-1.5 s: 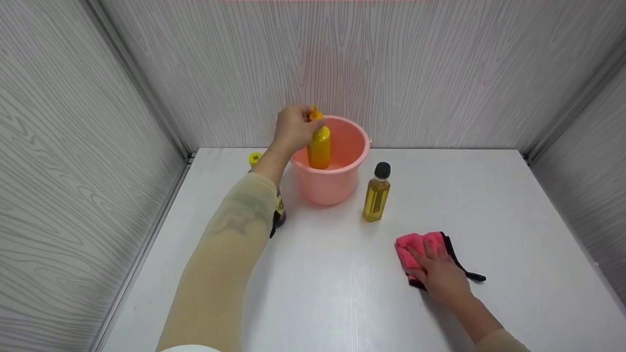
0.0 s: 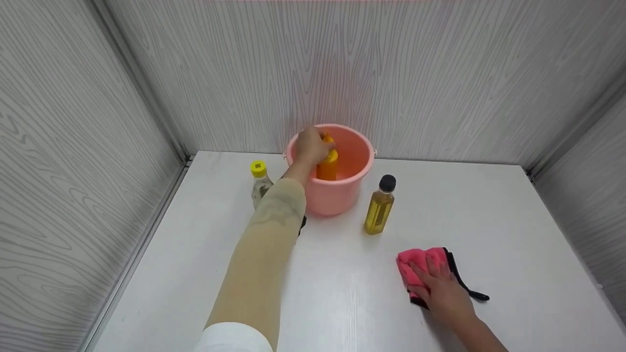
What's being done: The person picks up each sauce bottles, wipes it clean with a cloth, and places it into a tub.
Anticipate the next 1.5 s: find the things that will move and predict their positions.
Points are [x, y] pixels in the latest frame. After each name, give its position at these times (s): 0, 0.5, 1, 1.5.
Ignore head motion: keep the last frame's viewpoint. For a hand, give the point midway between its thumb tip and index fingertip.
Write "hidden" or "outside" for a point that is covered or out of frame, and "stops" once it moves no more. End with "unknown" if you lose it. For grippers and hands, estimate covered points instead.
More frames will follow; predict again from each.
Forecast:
left hand: [327, 136] [326, 140] [324, 147] [325, 122]

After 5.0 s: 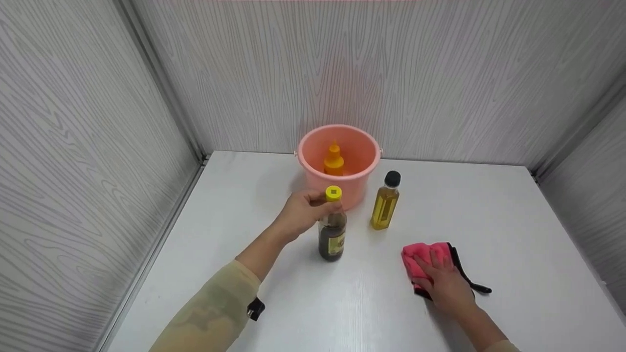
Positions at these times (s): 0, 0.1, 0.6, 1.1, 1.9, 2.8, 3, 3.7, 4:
pink cloth with black trim: [428, 263] [428, 263] [428, 263] [428, 263] [398, 239] [373, 221] [370, 221] [366, 233] [367, 239]
dark sauce bottle with yellow cap: [333, 230] [337, 231] [353, 236] stops
left hand: [338, 196] [343, 198] [361, 204] [360, 199] stops
right hand: [409, 262] [410, 263] [409, 262] [410, 263] [394, 240] [367, 228] [364, 230] [363, 242] [364, 248]

